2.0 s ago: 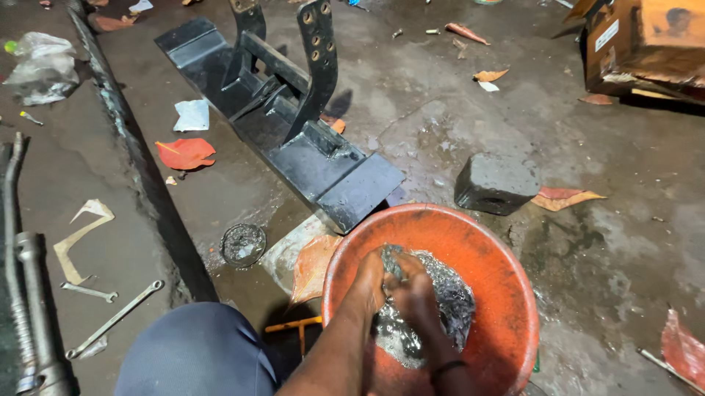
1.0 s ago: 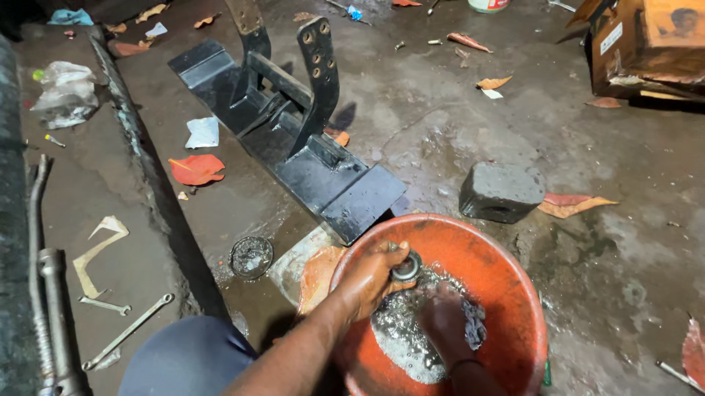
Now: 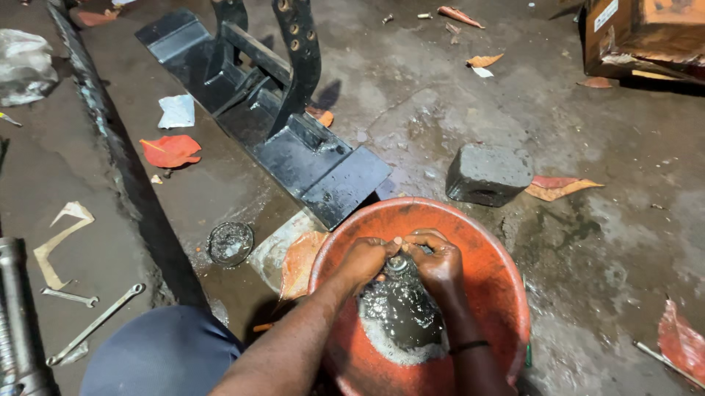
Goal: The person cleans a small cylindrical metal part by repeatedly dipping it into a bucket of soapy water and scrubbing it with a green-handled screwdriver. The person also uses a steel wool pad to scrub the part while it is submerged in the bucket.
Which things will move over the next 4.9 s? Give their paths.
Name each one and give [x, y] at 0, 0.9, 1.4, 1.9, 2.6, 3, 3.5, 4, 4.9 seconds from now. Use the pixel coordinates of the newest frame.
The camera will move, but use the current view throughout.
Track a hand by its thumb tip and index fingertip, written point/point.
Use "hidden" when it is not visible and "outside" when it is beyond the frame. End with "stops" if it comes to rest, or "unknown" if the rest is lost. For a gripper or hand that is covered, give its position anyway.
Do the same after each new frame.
small metal roller bearing: [398, 262] [395, 260] [392, 261] [390, 262] hidden hidden hidden hidden [385, 235]
grey-green scouring pad: hidden hidden hidden hidden [380, 232] [385, 233] [382, 236] [378, 229] [392, 241]
left hand: [398, 239]/[398, 257] [399, 238]/[390, 259] [397, 239]/[391, 260] [396, 243]/[390, 261] [386, 233]/[385, 228] [390, 237]/[391, 235] [387, 239]/[391, 240] [384, 230]/[386, 223] [383, 226]/[394, 229]
right hand: [408, 247]/[407, 241] [408, 252]/[409, 247] [406, 257]/[405, 250] [410, 253]/[420, 247] [395, 238]/[395, 223] [398, 237]/[400, 231] [394, 244]/[396, 231] [390, 230]/[395, 224] [403, 244]/[402, 228]

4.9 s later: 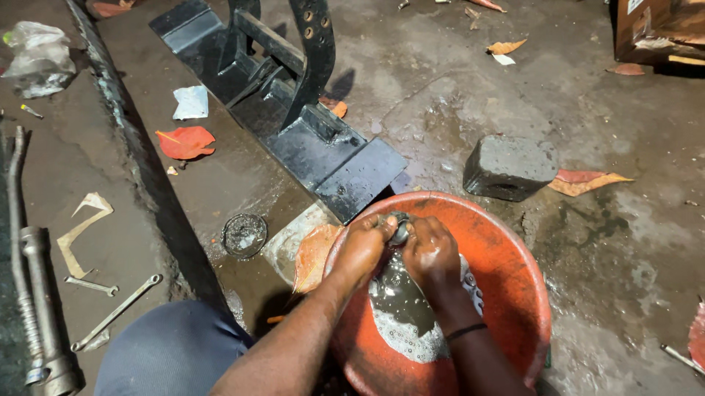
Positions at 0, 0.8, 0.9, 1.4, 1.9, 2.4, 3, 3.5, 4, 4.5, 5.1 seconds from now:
small metal roller bearing: [398, 230] [397, 226] [400, 228] [399, 225] [398, 222] [411, 241] [394, 254] [393, 255] [393, 255] [396, 251] [398, 246]
grey-green scouring pad: [404, 236] [398, 257] [402, 258] [403, 251] [396, 251] hidden hidden [400, 237] [422, 252] [408, 248] [407, 270]
left hand: [395, 221]/[406, 224] [383, 217]/[397, 224] [389, 215]/[403, 223] [392, 219]/[405, 225] [399, 223]/[407, 230] [410, 242]/[411, 242] [389, 231]/[400, 248] [391, 227]/[413, 248] [395, 232]/[402, 248] [390, 232]/[404, 253] [390, 227]/[406, 230]
right hand: [415, 239]/[414, 223] [411, 239]/[411, 244] [413, 235]/[416, 242] [417, 237]/[416, 239] [405, 242]/[398, 242] [413, 265]/[433, 252] [435, 266]/[429, 260] [400, 251]/[402, 237] [428, 255]/[433, 235] [416, 262]/[414, 237] [418, 250]/[412, 266]

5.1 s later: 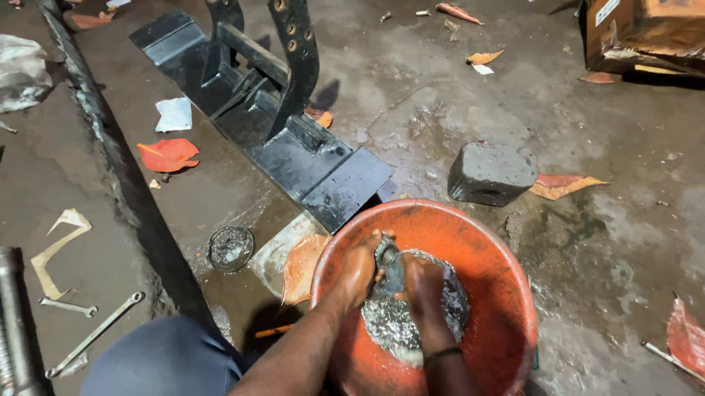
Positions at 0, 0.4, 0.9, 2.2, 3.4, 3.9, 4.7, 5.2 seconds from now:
small metal roller bearing: [386, 252] [384, 256] [382, 262] [397, 271] [401, 278] [394, 269] [400, 271] [393, 272]
grey-green scouring pad: [394, 276] [392, 247] [402, 266] hidden hidden hidden hidden hidden
left hand: [376, 233]/[393, 235] [378, 230]/[395, 246] [378, 236]/[385, 259] [394, 240]/[414, 265] [395, 244]/[407, 261] [385, 240]/[406, 275] [392, 242]/[407, 263] [387, 239]/[412, 265]
right hand: [405, 255]/[400, 272] [386, 250]/[386, 254] [413, 260]/[405, 252] [389, 279]/[401, 256] [415, 263]/[398, 273] [401, 263]/[403, 258] [393, 280]/[405, 266] [404, 271]/[403, 274]

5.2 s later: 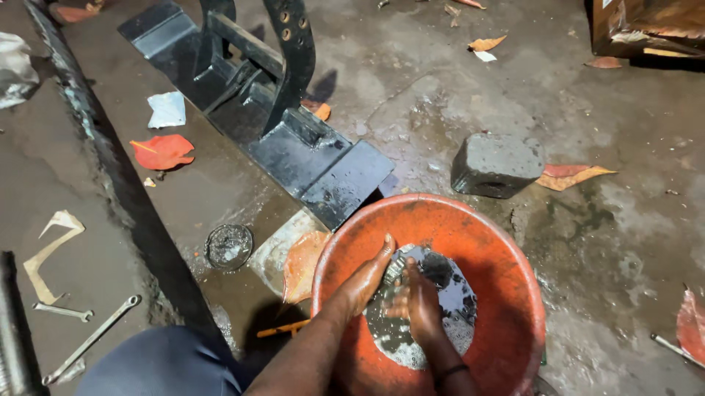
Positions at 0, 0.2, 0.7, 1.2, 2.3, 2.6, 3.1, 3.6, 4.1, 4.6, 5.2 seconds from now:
small metal roller bearing: [395, 271] [402, 268] [394, 273] [403, 268] [388, 261] [397, 260] [396, 260] [395, 253] [405, 256] [413, 250] [688, 20]
left hand: [389, 238]/[415, 264] [389, 241]/[414, 270] [391, 240]/[416, 274] [394, 241]/[412, 264] [379, 239]/[394, 254] [383, 242]/[406, 253] [391, 239]/[407, 256] [389, 235]/[402, 251] [393, 236]/[407, 250] [403, 232]/[411, 240] [409, 222]/[409, 231]
right hand: [407, 269]/[406, 271] [396, 276]/[406, 267] [406, 263]/[404, 266] [391, 276]/[406, 259] [418, 265]/[414, 263] [416, 261]/[412, 269] [402, 248]/[405, 255] [455, 241]/[454, 230] [461, 228]/[471, 219] [415, 252]/[414, 246] [622, 71]/[661, 52]

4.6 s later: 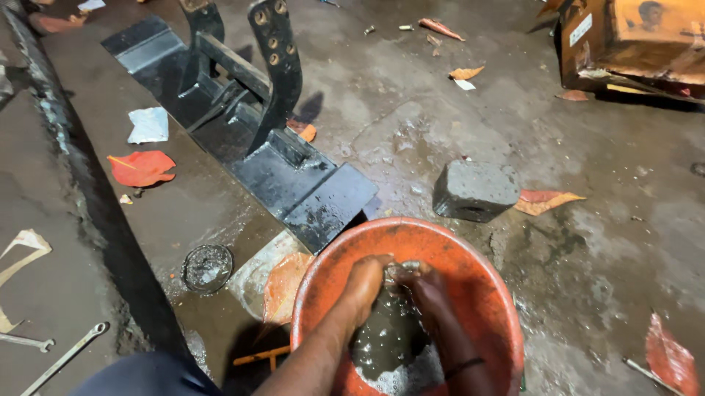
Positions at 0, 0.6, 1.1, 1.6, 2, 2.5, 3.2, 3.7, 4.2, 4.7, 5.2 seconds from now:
small metal roller bearing: [399, 272] [646, 68] [475, 185] [483, 182] [488, 180] [496, 177] [463, 171] [500, 172] [487, 180] [475, 187] [690, 30]
left hand: [389, 254]/[397, 262] [394, 244]/[394, 252] [395, 243]/[396, 249] [398, 249]/[399, 258] [398, 249]/[399, 257] [400, 249]/[401, 258] [397, 253]/[402, 254] [403, 250]/[402, 257] [404, 257]/[404, 264] stops
right hand: [400, 273]/[400, 267] [591, 110]/[624, 94] [471, 206]/[483, 189] [584, 100]/[617, 67] [464, 208]/[484, 177] [485, 182]/[504, 178] [459, 195]/[475, 163] [485, 174]/[512, 167] [465, 189]/[485, 160] [466, 201]/[480, 185] [605, 83]/[641, 58]

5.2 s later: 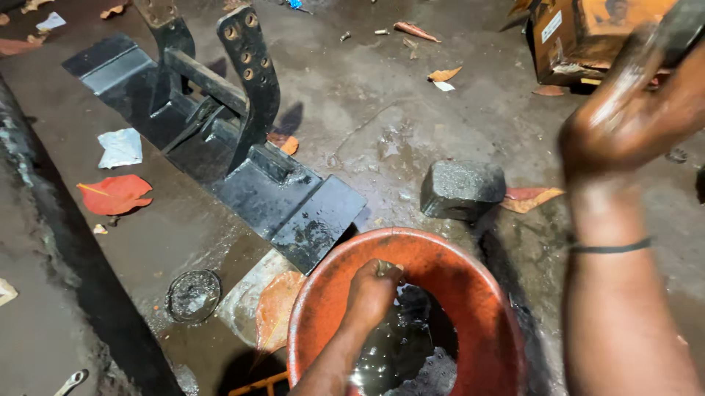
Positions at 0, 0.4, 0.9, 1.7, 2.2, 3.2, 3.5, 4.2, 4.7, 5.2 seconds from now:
small metal roller bearing: [683, 27] [463, 172] [427, 237] [368, 322] [369, 317] [370, 305] [372, 300] [378, 287] [379, 289] [382, 292]
grey-green scouring pad: hidden hidden hidden hidden [377, 302] [412, 303] hidden hidden hidden hidden
left hand: [400, 268]/[399, 278] [398, 270]/[402, 270] [382, 253]/[397, 258] [363, 299]/[374, 304] [372, 295]/[389, 298] [361, 293]/[371, 295] [370, 297]/[375, 297] [361, 277]/[379, 276] [360, 277]/[375, 274] [371, 281]/[380, 283]
right hand: [597, 84]/[633, 58] [457, 205]/[459, 169] [447, 231]/[438, 222] [398, 329]/[391, 299] [381, 304]/[387, 302] [416, 301]/[405, 303] [393, 305]/[387, 281] [406, 312]/[413, 306] [407, 321]/[402, 314] [389, 290]/[410, 302]

